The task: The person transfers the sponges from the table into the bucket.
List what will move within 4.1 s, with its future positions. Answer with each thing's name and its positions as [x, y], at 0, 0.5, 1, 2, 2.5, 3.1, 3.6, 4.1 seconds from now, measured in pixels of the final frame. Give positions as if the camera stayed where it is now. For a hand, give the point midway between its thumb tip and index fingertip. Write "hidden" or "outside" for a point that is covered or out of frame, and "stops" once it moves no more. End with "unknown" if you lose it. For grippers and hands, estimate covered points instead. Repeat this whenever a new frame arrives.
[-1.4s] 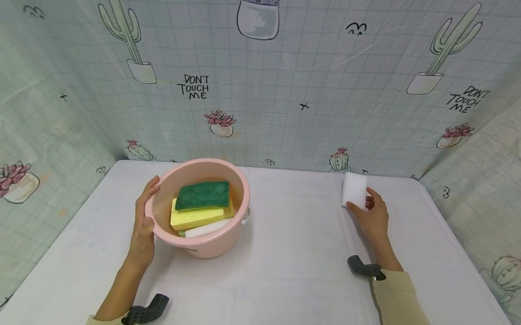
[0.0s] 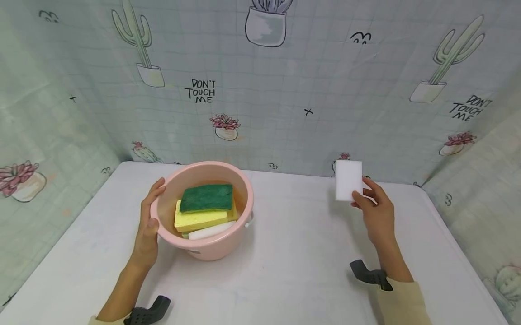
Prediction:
white rectangular sponge: [348, 181] [333, 172] [315, 167] [274, 167] [241, 175] [215, 195] [206, 218] [205, 228]
right hand: [358, 185] [342, 177] [326, 171] [287, 172] [256, 179] [228, 196] [218, 211] [221, 209]

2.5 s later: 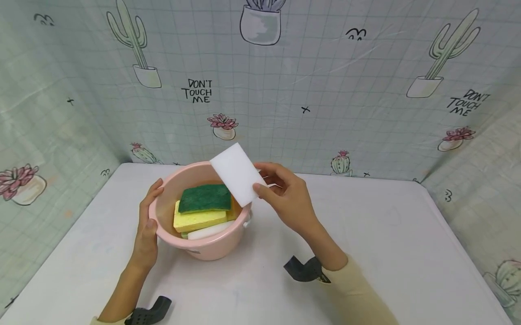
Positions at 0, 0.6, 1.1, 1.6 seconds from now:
white rectangular sponge: [238, 174] [212, 194] [203, 218] [202, 227]
right hand: [253, 177] [225, 194] [215, 210] [218, 208]

